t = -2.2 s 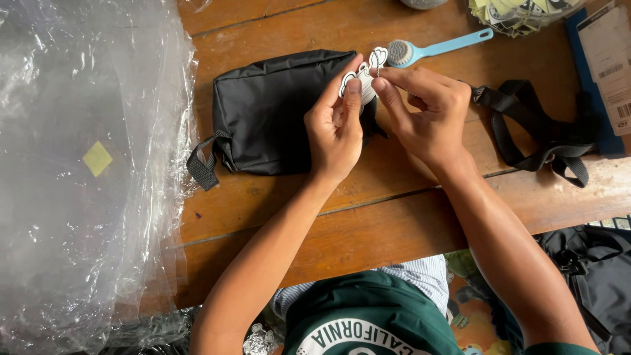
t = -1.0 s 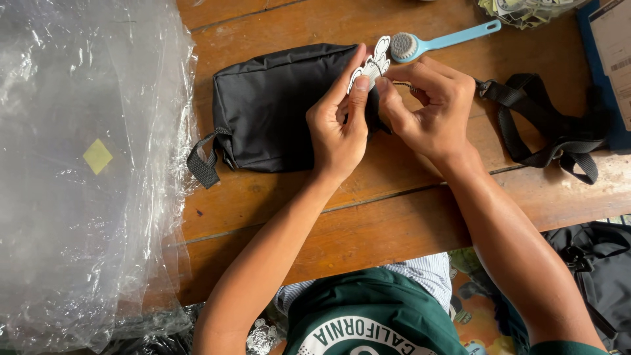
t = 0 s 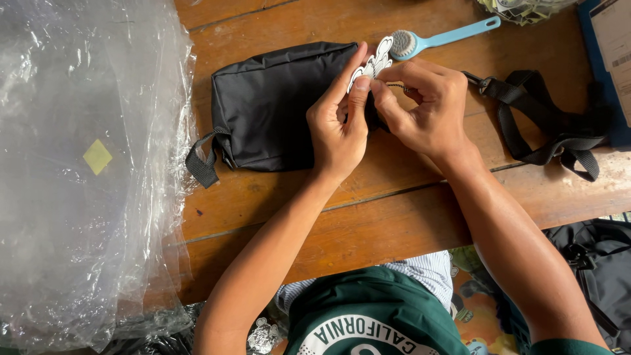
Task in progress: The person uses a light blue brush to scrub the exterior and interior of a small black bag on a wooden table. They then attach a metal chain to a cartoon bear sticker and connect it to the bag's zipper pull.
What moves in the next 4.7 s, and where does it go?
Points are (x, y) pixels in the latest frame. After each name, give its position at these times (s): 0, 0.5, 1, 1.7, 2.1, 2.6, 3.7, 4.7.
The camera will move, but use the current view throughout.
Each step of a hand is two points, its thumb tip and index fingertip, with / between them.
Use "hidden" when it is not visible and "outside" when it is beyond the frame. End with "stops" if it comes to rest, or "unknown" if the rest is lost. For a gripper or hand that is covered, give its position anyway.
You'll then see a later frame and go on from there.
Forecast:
cartoon bear sticker: (371, 67) (372, 68) (369, 68) (368, 68) (371, 64) (381, 58) (383, 74) (376, 82)
metal ball chain: (396, 85) (388, 79) (378, 64) (378, 64) (379, 65) (383, 62) (378, 84) (368, 92)
left hand: (363, 82)/(363, 50) (365, 82)/(371, 54) (362, 82)/(365, 54) (357, 81)/(360, 53) (363, 82)/(364, 52) (373, 84)/(380, 55) (367, 86)/(379, 81) (361, 91)/(361, 99)
right hand: (376, 80)/(380, 86) (383, 79)/(383, 86) (385, 66)/(381, 68) (388, 68)/(384, 68) (385, 65)/(384, 66) (386, 63)/(385, 66) (380, 75)/(386, 88) (371, 78)/(377, 100)

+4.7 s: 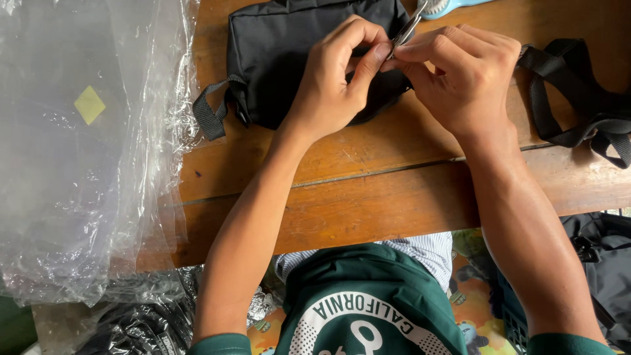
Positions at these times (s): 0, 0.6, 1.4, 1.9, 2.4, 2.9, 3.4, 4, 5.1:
cartoon bear sticker: (403, 35) (389, 39) (380, 50) (378, 44) (356, 32) (362, 37) (362, 39) (357, 36) (341, 27)
metal ball chain: (391, 49) (412, 56) (419, 22) (402, 33) (382, 29) (377, 41) (384, 38) (379, 37) (364, 24)
left hand: (385, 45)/(384, 56) (373, 38)/(377, 48) (413, 100)/outside (374, 39)/(402, 12) (344, 28)/(376, 5) (347, 35)/(378, 10) (345, 28)/(385, 3) (336, 31)/(375, 7) (333, 12)/outside
right hand: (396, 33)/(401, 59) (377, 60)/(391, 41) (402, 38)/(399, 36) (430, 15)/(425, 17) (429, 10)/(432, 30) (390, 46)/(400, 3) (398, 43)/(402, 45) (410, 56)/(407, 55) (416, 40)/(429, 15)

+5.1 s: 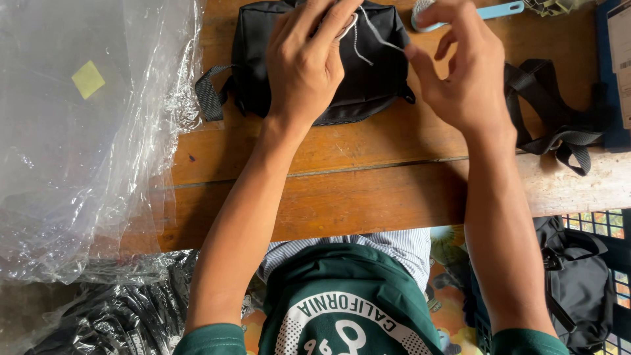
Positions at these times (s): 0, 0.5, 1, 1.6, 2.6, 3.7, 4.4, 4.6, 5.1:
cartoon bear sticker: (346, 26) (356, 30) (375, 46) (365, 38) (333, 15) (329, 4) (338, 45) (307, 45) (305, 47)
metal ball chain: (367, 25) (378, 31) (384, 49) (386, 55) (379, 18) (377, 10) (373, 33) (378, 33) (390, 33)
left hand: (340, 12)/outside (346, 18)/(369, 3) (363, 35)/(394, 13) (368, 27)/(393, 7) (327, 14)/(340, 5) (319, 7)/outside (344, 66)/outside (397, 58)/(394, 26) (380, 38)/(380, 34)
right hand: (411, 46)/(424, 24) (379, 52)/(385, 52) (388, 53)/(402, 23) (374, 67)/(369, 55) (416, 35)/(406, 29) (418, 30)/(416, 26) (410, 44)/(410, 30) (398, 54)/(396, 43) (404, 48)/(405, 34)

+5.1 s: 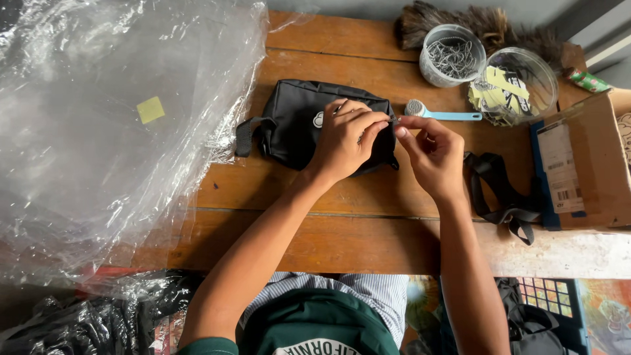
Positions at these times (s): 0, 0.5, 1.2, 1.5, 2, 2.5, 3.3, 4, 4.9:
small black zippered bag: (326, 127) (326, 127) (326, 127) (326, 127) (326, 127) (329, 120) (326, 125) (328, 141) (332, 144)
cartoon bear sticker: (328, 118) (327, 119) (325, 127) (382, 152) (415, 187) (428, 179) (445, 168) (443, 173) (443, 173)
metal ball chain: (392, 120) (395, 121) (391, 126) (398, 140) (407, 161) (415, 180) (418, 175) (421, 170) (421, 176)
left hand: (386, 123)/(386, 120) (387, 124)/(390, 122) (390, 125)/(392, 125) (364, 131)/(367, 106) (297, 178)/(286, 141) (380, 167)/(391, 159) (372, 152)/(378, 156) (398, 150)/(394, 152) (397, 154)/(405, 152)
right hand: (401, 132)/(403, 123) (401, 125)/(401, 123) (394, 128)/(395, 120) (464, 123)/(465, 128) (412, 157)/(409, 158) (402, 175)/(399, 171) (395, 173)/(390, 164) (409, 157)/(417, 166) (404, 159)/(410, 163)

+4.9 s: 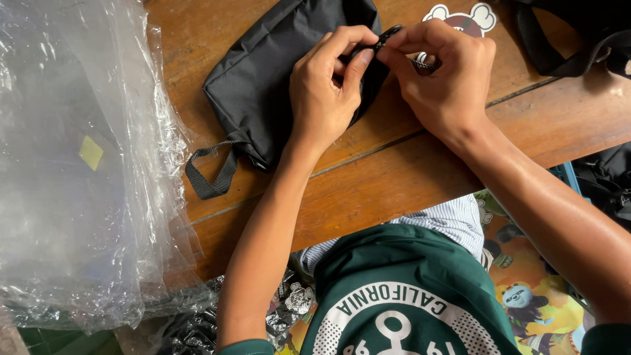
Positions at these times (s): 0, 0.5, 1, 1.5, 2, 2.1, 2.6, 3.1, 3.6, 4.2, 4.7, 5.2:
small black zippered bag: (286, 79) (287, 75) (290, 74) (302, 75) (307, 77) (309, 77) (314, 76) (319, 71) (325, 64) (323, 71) (315, 76) (314, 77)
metal ball chain: (419, 61) (417, 63) (411, 65) (413, 68) (412, 72) (416, 74) (414, 73) (411, 72) (418, 65) (417, 70) (413, 67) (409, 65)
left hand: (365, 50)/(375, 42) (372, 58)/(382, 40) (367, 53)/(380, 51) (368, 60)/(379, 60) (378, 68)/(378, 75) (379, 65)/(378, 75) (380, 67)/(382, 74) (374, 58)/(374, 60) (391, 56)/(382, 52) (385, 60)/(391, 67) (376, 59)/(381, 60) (375, 60)/(382, 57)
right hand: (385, 47)/(394, 50) (386, 50)/(386, 47) (382, 54)/(397, 68) (384, 66)/(409, 78) (404, 70)/(402, 79) (401, 66)/(395, 72) (397, 67)/(415, 77) (396, 77)/(401, 64) (398, 62)/(394, 48) (395, 65)/(391, 63) (396, 77)/(383, 55) (400, 68)/(388, 56)

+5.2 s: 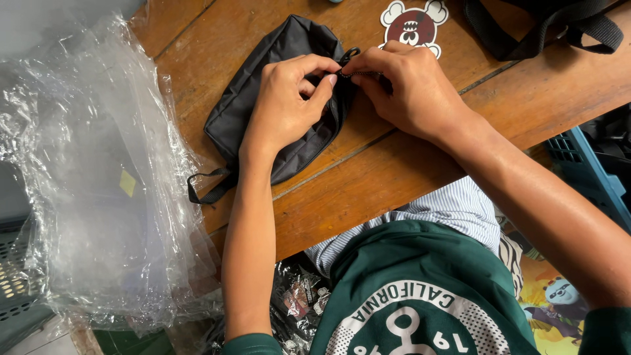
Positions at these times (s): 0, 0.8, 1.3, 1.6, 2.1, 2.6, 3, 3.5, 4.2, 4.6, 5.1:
small black zippered bag: (276, 101) (282, 106) (280, 106) (278, 105) (279, 106) (280, 105) (281, 105) (280, 105) (276, 113) (279, 114) (282, 115)
metal ball chain: (367, 74) (369, 75) (370, 75) (375, 82) (378, 81) (379, 81) (379, 81) (384, 77) (373, 74) stops
right hand: (360, 78)/(346, 70) (357, 70)/(348, 68) (358, 84)/(353, 78) (355, 82)/(355, 75) (356, 78)/(356, 72) (360, 81)/(361, 75) (360, 81)/(359, 75) (354, 76)/(355, 69) (356, 66)/(351, 72) (360, 69)/(352, 75) (369, 75)/(359, 77)

